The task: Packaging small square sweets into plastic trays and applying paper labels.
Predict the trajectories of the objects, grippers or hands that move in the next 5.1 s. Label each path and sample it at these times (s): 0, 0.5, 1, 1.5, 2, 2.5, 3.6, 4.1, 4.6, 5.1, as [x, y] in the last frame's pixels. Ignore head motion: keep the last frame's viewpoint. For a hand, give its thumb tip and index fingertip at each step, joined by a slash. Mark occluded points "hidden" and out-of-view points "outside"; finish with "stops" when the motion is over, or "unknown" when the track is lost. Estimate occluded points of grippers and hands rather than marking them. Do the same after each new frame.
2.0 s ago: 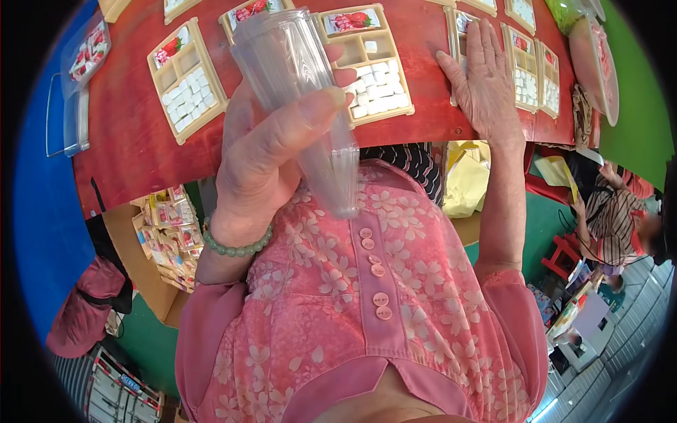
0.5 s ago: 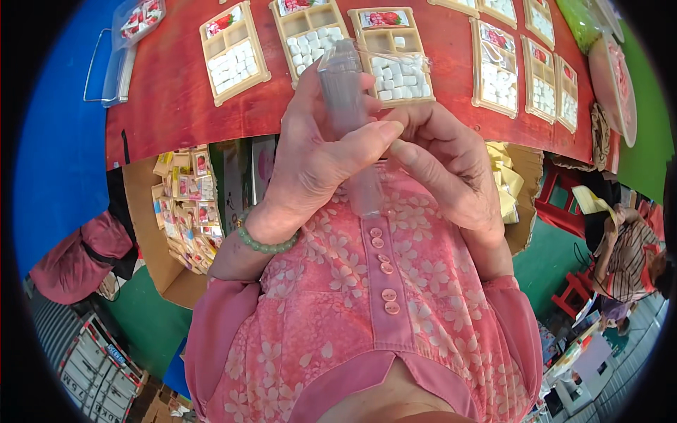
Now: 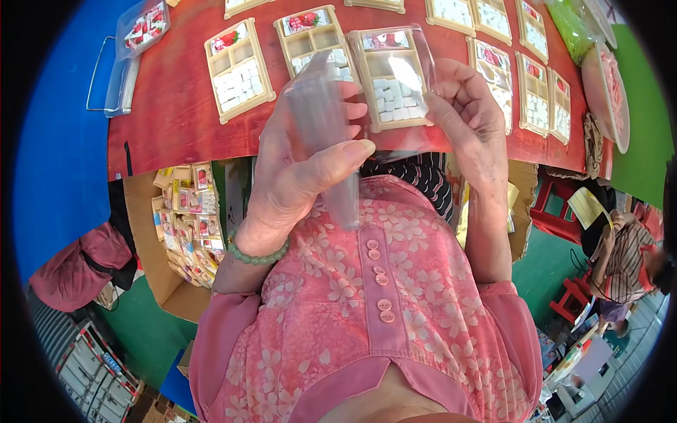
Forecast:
stack of clear plastic lids: [324, 137] [318, 123] [287, 127] [216, 115] [224, 133] [292, 104] [353, 138] [380, 147] [385, 147] [336, 131]
beige tray of white sweets: [390, 79] [390, 79] [390, 79] [390, 79] [390, 79] [390, 79] [390, 79] [390, 79] [390, 61] [396, 67]
clear plastic lid: [394, 90] [390, 78] [387, 76] [305, 66] [300, 56] [363, 49] [398, 70] [400, 71] [390, 61] [396, 66]
small white square sweet: [397, 62] [397, 62] [397, 62] [398, 58] [441, 24] hidden hidden hidden hidden hidden
left hand: [364, 150]/[332, 71] [356, 157]/[349, 62] [280, 161]/[320, 80] [195, 183]/[231, 65] [210, 186]/[244, 81] [287, 164]/[314, 58] [347, 198]/[364, 94] [370, 196]/[379, 100] [374, 196]/[380, 99] [347, 169]/[360, 91]
right hand: [432, 99]/[440, 64] [427, 85]/[433, 55] [427, 65]/[420, 62] [408, 62]/[408, 55] [449, 28]/[450, 23] [420, 7]/outside [422, 68]/[426, 48] [429, 75]/[437, 58] [402, 64]/[406, 27] [379, 72]/[385, 29]

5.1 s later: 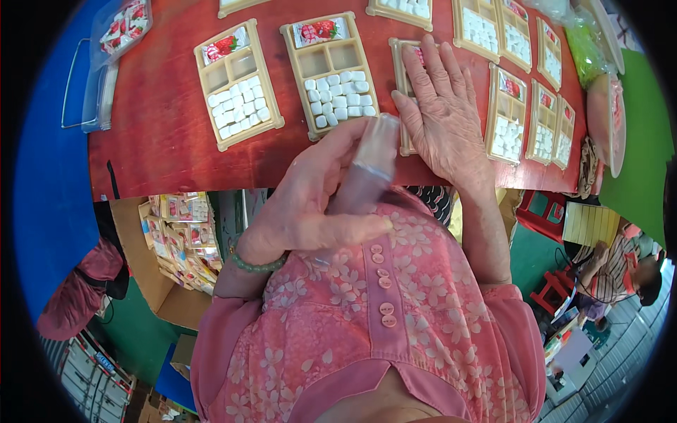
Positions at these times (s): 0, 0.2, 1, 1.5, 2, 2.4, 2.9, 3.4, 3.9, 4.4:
stack of clear plastic lids: [362, 180] [343, 181] [317, 168] [317, 182] [317, 181] [297, 184] [277, 188] [276, 216] [302, 218] [337, 182]
beige tray of white sweets: [420, 95] [433, 92] [451, 97] stops
clear plastic lid: [420, 95] [433, 92] [451, 97] stops
clear plastic lid: hidden hidden hidden hidden hidden [332, 167] [355, 148] [367, 133] [385, 133] [432, 125]
left hand: [379, 232]/[384, 127] [367, 199]/[374, 116] [353, 189]/[332, 86] [345, 201]/[339, 108] [355, 199]/[320, 100] [336, 184]/[305, 108] [299, 186]/[287, 109] [204, 276]/[320, 125] [268, 289]/[321, 130] [348, 280]/[362, 96]
right hand: [399, 97]/[411, 48] [408, 92]/[427, 48] [342, 218]/[332, 206] [347, 224]/[332, 214] [352, 217]/[345, 207] [360, 192]/[352, 179] [399, 129]/[384, 131] [411, 101]/[397, 118] [579, 139]/[588, 133] [587, 162]/[601, 167]

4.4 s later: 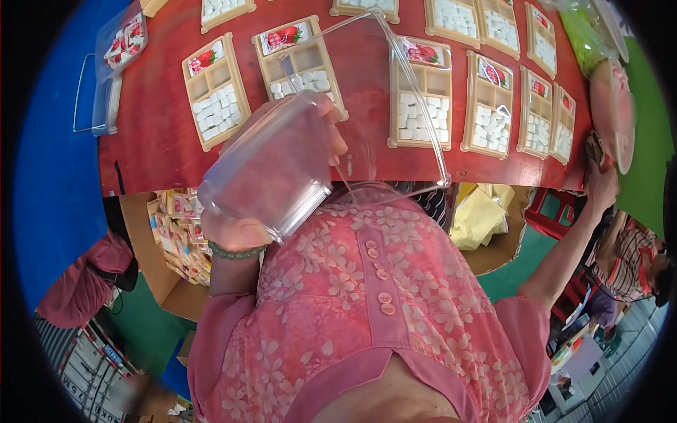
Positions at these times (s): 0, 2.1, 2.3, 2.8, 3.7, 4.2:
stack of clear plastic lids: [270, 169] [215, 203] [217, 173] [227, 167] [254, 171] [254, 166]
clear plastic lid: [365, 111] [289, 150] [306, 113] [309, 74] [298, 75] [298, 66]
left hand: [257, 253]/[313, 92] [209, 269]/[254, 149] [207, 212]/[252, 102] [234, 201]/[238, 90] [266, 202]/[282, 112] [269, 198]/[281, 116]
right hand: [595, 160]/[610, 166] [316, 162]/[320, 141] [331, 109]/[335, 76] [333, 60]/[345, 52] [336, 61]/[342, 52] [291, 77]/[287, 44]

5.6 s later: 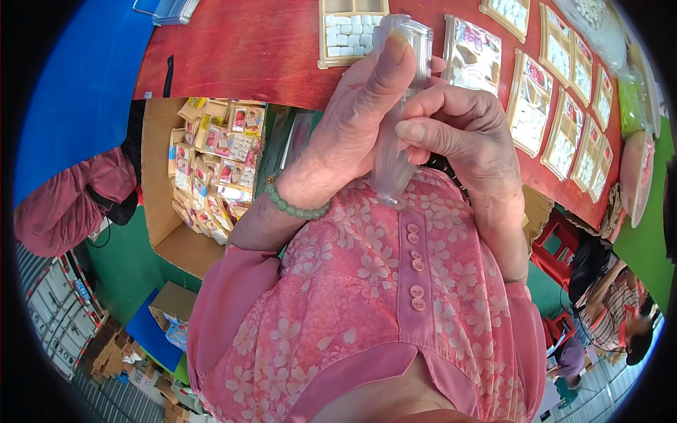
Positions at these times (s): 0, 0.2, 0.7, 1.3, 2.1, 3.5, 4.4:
stack of clear plastic lids: [400, 106] [404, 106] [401, 111] [368, 111] [282, 74] [264, 156] [263, 141]
clear plastic lid: hidden hidden hidden [408, 104] [381, 63] [401, 55] [372, 77]
left hand: [384, 35]/[433, 53] [386, 37]/[439, 64] [409, 44]/[429, 62] [427, 101]/[418, 64] [334, 77]/[305, 17] [191, 186]/[342, 72] [175, 135]/[330, 75]
right hand: [407, 124]/[398, 119] [411, 120]/[401, 119] [418, 127]/[409, 125] [447, 131]/[443, 128] [419, 67]/[414, 61] [431, 28]/[423, 31] [411, 89]/[405, 94]

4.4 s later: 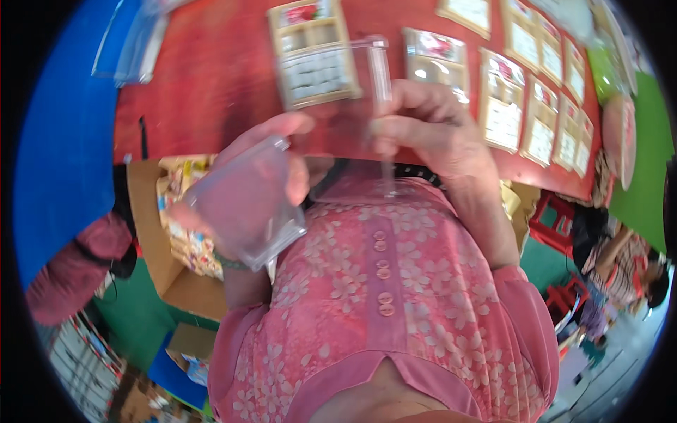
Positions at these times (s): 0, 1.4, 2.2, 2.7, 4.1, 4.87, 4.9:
stack of clear plastic lids: [248, 203] [202, 212] [182, 186] [181, 185] [195, 108] [233, 2] [234, 1]
clear plastic lid: [341, 122] [372, 78] [318, 48] [324, 47] [308, 56] stops
clear plastic lid: hidden [247, 113] [203, 88] [203, 91] [303, 7] outside outside
left hand: [163, 213]/[299, 120] [122, 239]/[211, 121] [113, 204]/[177, 105] [112, 203]/[181, 106] [106, 71]/[257, 13] outside outside
right hand: [382, 127]/[376, 132] [410, 73]/[411, 60] [331, 32]/outside [346, 36]/[357, 6] [345, 11]/outside outside outside

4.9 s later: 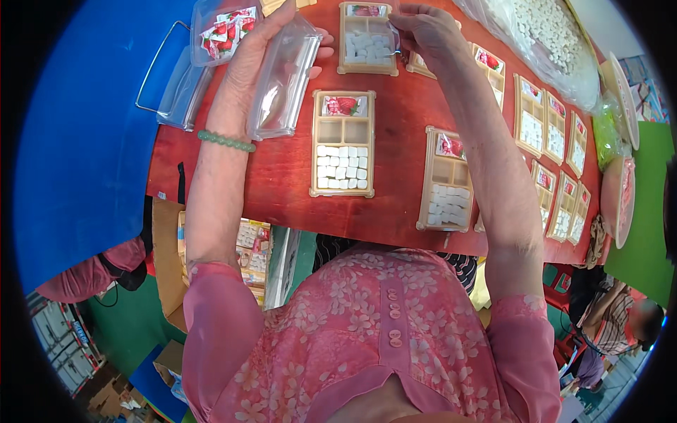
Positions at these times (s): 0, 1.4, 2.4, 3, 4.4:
stack of clear plastic lids: [284, 79] [303, 95] [351, 127] [337, 200] [412, 229]
left hand: [291, 8]/[326, 26] [362, 60]/[350, 29] [329, 2]/[396, 30] [325, 114]/[382, 81] [372, 129]/[455, 132]
right hand: [392, 16]/[390, 18] [381, 40]/[386, 36] [592, 247]/[598, 244] [595, 266]/[596, 265] [596, 236]/[601, 224]

